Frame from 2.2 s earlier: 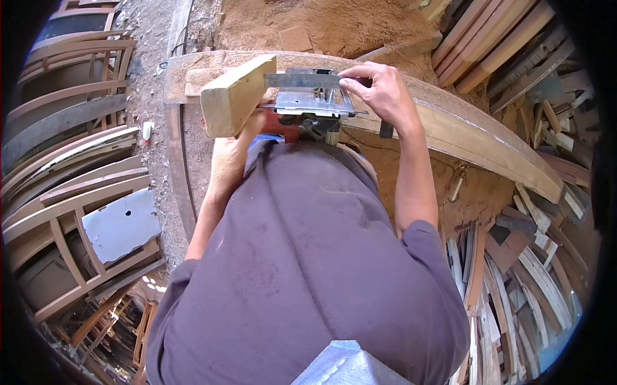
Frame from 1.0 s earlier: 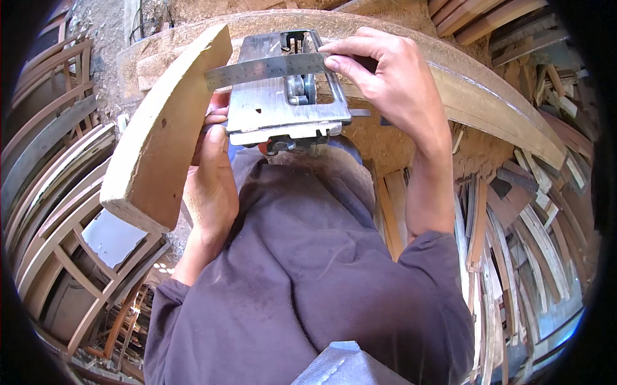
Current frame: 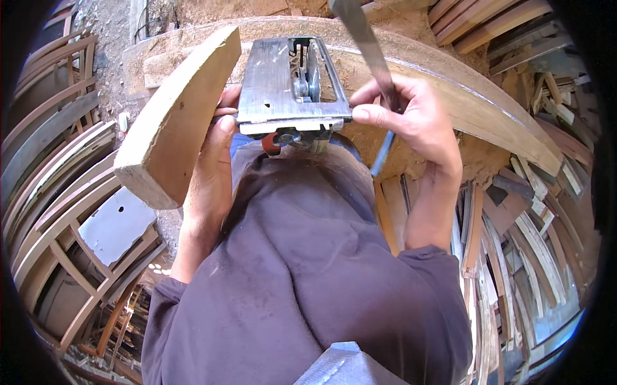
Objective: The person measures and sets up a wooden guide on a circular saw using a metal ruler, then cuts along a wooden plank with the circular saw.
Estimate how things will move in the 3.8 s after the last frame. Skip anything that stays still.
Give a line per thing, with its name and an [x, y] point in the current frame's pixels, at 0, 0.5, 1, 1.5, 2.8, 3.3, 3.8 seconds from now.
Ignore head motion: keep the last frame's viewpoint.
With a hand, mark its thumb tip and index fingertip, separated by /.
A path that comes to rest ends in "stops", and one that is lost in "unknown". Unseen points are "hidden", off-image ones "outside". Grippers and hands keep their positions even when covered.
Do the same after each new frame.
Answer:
metal try-square ruler: [374, 60] [394, 77] [400, 68] [303, 53] [288, 48] stops
left hand: [226, 118]/[229, 100] [235, 125]/[234, 107] [236, 124]/[235, 107] [234, 127]/[235, 108] [222, 117]/[228, 101] [218, 113]/[225, 97] [216, 114]/[223, 99]
right hand: [358, 109]/[360, 101] [358, 120]/[357, 115] [361, 118]/[356, 107] [352, 56]/[352, 45] [337, 47]/[334, 37] stops

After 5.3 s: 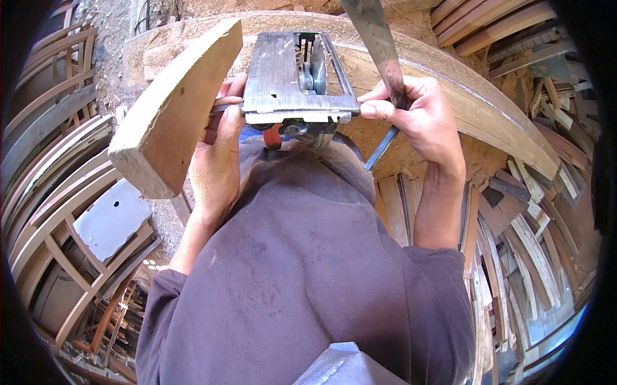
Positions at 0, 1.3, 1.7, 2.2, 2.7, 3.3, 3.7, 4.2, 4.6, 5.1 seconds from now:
red circular saw with wooden guide: [297, 94] [286, 83] [281, 81] [280, 83] [287, 82] [287, 81] [287, 84] stops
metal try-square ruler: [386, 60] [392, 54] [388, 37] [384, 45] [370, 43] [386, 43] [391, 50] [386, 44] [327, 33] [290, 41]
left hand: [228, 108]/[236, 94] [270, 110]/[273, 110] [269, 94]/[267, 91] [268, 102]/[253, 98] [249, 95]/[249, 96] [243, 91]/[258, 88] [258, 95]/[267, 97] [262, 108]/[267, 106] [259, 123]/[263, 111] [252, 128]/[254, 108]
right hand: [365, 111]/[362, 103] [362, 88]/[363, 85] [357, 73]/[360, 72] [357, 82]/[368, 83] [348, 84]/[351, 82] [355, 85]/[356, 79] [358, 89]/[359, 84] [359, 90]/[362, 84] [376, 49]/[366, 33] [340, 40]/[314, 21]

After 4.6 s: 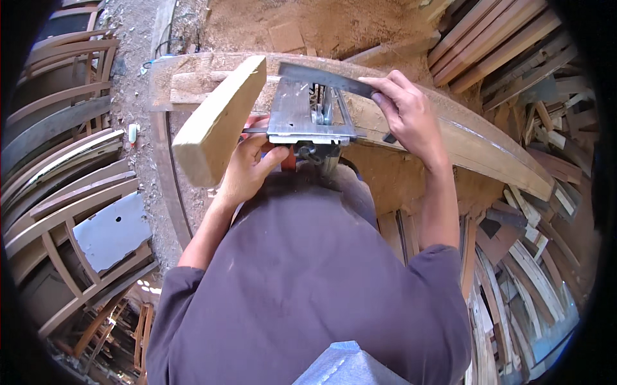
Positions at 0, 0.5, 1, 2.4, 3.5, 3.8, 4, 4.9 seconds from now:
red circular saw with wooden guide: [305, 123] [305, 124] [304, 123] [301, 123] [299, 122] [297, 121] [295, 122] [293, 117]
metal try-square ruler: [339, 82] [310, 86] [303, 85] [298, 91] [301, 81] [417, 129] [383, 195] hidden
left hand: [281, 153]/[283, 143] [276, 156]/[277, 140] [275, 150]/[275, 137] [272, 146]/[270, 136] [274, 141]/[275, 126] [266, 135]/[269, 123] [260, 124]/[271, 122] [263, 117]/[270, 113]
right hand: [377, 95]/[370, 82] [349, 88]/[330, 72] [347, 89]/[330, 72] [342, 91]/[339, 81] [353, 83]/[347, 73] [414, 148]/[411, 151] [377, 203]/[375, 205] [310, 156]/[324, 135]

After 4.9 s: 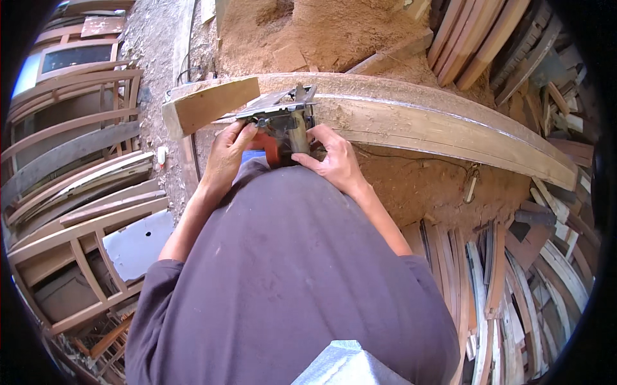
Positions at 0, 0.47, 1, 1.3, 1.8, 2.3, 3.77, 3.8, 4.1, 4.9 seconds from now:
red circular saw with wooden guide: [280, 125] [279, 134] [311, 184] [407, 264] [491, 302] [519, 301] [538, 209] [537, 207] [533, 206] [527, 204]
long pale wooden plank: [386, 123] [386, 123] [386, 123] [386, 123] [386, 123] [482, 135] [532, 137] [534, 137] [542, 132] [537, 125]
left hand: [252, 127]/[262, 124] [258, 156]/[254, 122] [279, 182]/[288, 134] [360, 250]/[376, 211] [486, 266]/[470, 255] [514, 183]/[521, 162] [559, 186]/[567, 173] [560, 185]/[568, 173] [560, 183]/[571, 170] [556, 176]/[568, 161]
right hand: [297, 158]/[310, 139] [300, 162]/[314, 143] [312, 233]/[355, 231] [372, 267]/[396, 269] [469, 306]/[474, 301] [499, 303]/[501, 303] [526, 205]/[530, 205] [525, 203]/[529, 203] [521, 202]/[525, 202] [515, 209]/[514, 212]

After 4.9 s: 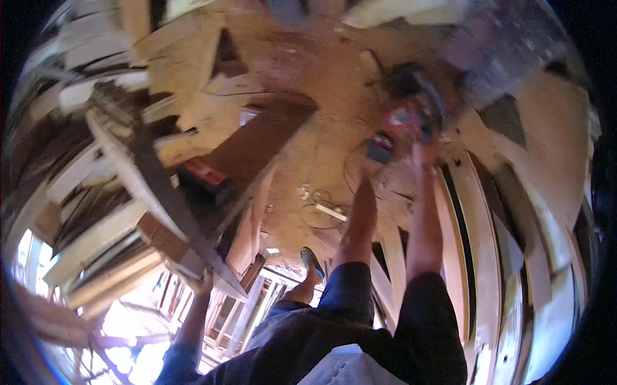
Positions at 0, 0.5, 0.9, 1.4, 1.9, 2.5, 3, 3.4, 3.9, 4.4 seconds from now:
red circular saw with wooden guide: [407, 104] [337, 197] stops
long pale wooden plank: [195, 264] [192, 283] [193, 281] [191, 257] [195, 268] [204, 278] [217, 269] [226, 257] [234, 252] [238, 259]
small square plywood piece: hidden [457, 113] [474, 114] [464, 172] [280, 257] [178, 162] [157, 177] [129, 160] [147, 186] [180, 229]
left hand: [205, 265]/[166, 262] [186, 270]/[154, 275] [181, 267]/[149, 271] [198, 256]/[158, 249] [213, 267]/[163, 246] [208, 293]/[160, 278] [202, 282]/[171, 275] [227, 284]/[242, 278] [229, 279]/[241, 284] [248, 298]/[254, 306]
right hand: [414, 128]/[428, 119] [456, 128]/[457, 126] [479, 130]/[477, 124] [450, 191]/[470, 180] [302, 290]/[346, 260] [145, 164]/[152, 138] [166, 213]/[169, 177] [153, 189]/[162, 157] [152, 200]/[157, 170] [167, 249]/[140, 233]

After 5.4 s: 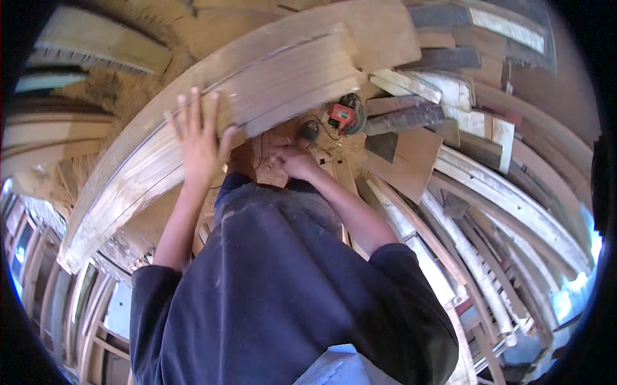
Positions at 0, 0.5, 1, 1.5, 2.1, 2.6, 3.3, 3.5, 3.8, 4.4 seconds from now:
red circular saw with wooden guide: [345, 115] [346, 113] [350, 136] [372, 208] [411, 124] [414, 103] [391, 88] [387, 87] [385, 93] [387, 94]
left hand: [228, 125]/[214, 93] [198, 124]/[167, 102] [206, 113]/[187, 94] [221, 106]/[194, 91] [290, 109]/[287, 99] [276, 107]/[281, 100] [342, 117]/[311, 120] [342, 115]/[308, 123] [339, 119]/[307, 129] [341, 125]/[314, 127]
right hand: [271, 161]/[271, 157] [339, 124]/[341, 123] [354, 142]/[357, 141] [379, 229]/[387, 213] [442, 171]/[443, 158] [451, 144]/[448, 127] [423, 101]/[414, 88] [419, 94]/[409, 79] [415, 103]/[403, 83] [420, 112]/[412, 95]

